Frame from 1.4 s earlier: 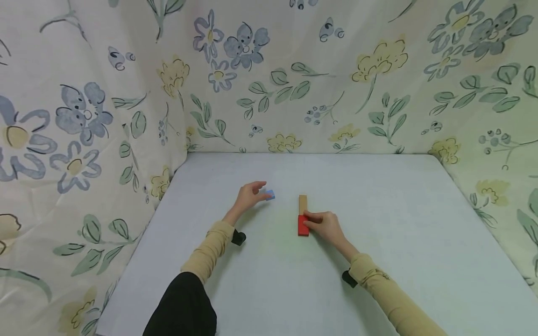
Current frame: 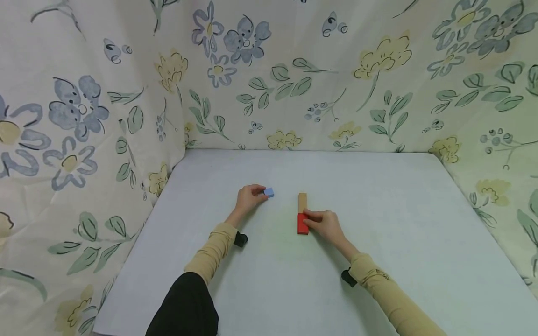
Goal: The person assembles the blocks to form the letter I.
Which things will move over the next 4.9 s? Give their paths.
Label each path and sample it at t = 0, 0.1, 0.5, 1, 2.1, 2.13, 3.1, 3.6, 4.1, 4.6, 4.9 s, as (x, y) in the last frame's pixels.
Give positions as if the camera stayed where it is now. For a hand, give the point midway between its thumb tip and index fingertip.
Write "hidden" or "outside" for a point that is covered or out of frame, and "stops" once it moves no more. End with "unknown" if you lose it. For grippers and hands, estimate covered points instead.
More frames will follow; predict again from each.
small blue block: (269, 192) (269, 192) (269, 192) (269, 193) (286, 189) (287, 189) (299, 167) (299, 166) (301, 173) (302, 181) (302, 183)
left hand: (266, 194) (266, 194) (267, 193) (266, 194) (284, 189) (285, 189) (297, 166) (297, 165) (299, 172) (300, 180) (299, 182)

